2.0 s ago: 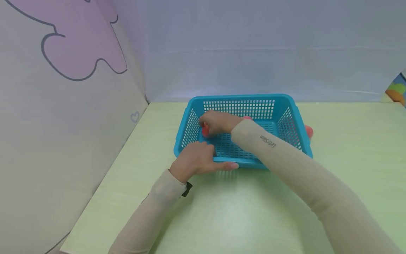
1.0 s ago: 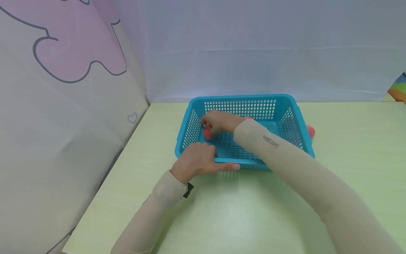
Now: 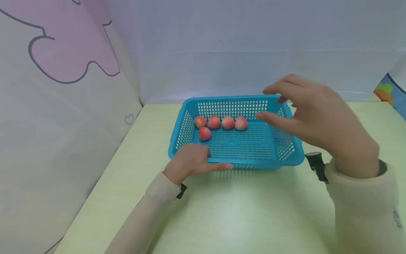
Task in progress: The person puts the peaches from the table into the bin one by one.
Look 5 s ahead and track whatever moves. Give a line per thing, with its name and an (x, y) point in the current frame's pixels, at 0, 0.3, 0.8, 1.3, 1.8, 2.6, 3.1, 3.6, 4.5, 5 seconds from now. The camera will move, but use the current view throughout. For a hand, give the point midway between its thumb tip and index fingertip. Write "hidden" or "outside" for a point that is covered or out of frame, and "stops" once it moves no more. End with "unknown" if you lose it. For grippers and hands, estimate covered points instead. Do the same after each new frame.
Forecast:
red-yellow peach: hidden hidden hidden hidden hidden hidden hidden (300, 132) (306, 125) (308, 117)
right hand: (262, 107) (307, 98) (311, 105) (303, 121) (292, 133) (289, 140) (290, 140) (296, 138) (301, 128) (302, 120)

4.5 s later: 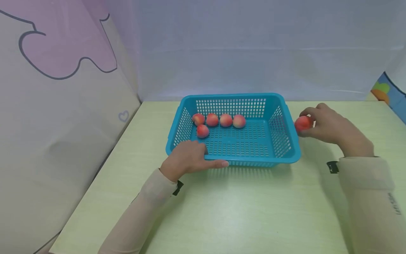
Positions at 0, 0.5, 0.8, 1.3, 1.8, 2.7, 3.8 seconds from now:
red-yellow peach: (303, 124) (306, 116) (299, 115) (288, 118) (280, 120) (252, 115) (211, 120)
right hand: (298, 126) (299, 119) (293, 118) (283, 121) (275, 123) (248, 117) (205, 121)

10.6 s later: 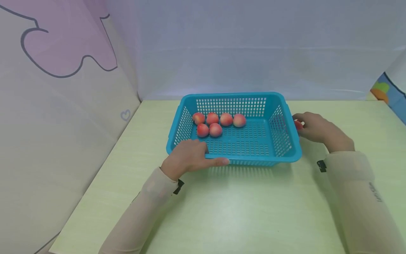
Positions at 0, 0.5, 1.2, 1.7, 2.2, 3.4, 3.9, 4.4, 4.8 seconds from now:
red-yellow peach: (298, 126) (299, 127) (303, 128) (305, 128) (304, 130) (311, 117) (310, 110) (304, 109) (297, 111)
right hand: (292, 126) (294, 127) (302, 129) (299, 128) (297, 131) (305, 115) (303, 108) (295, 107) (286, 112)

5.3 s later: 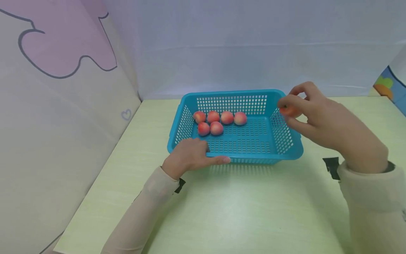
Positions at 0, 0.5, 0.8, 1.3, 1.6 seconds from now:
red-yellow peach: (290, 109) (284, 106) (275, 111) (245, 97) hidden
right hand: (282, 115) (275, 117) (270, 115) (240, 102) unknown

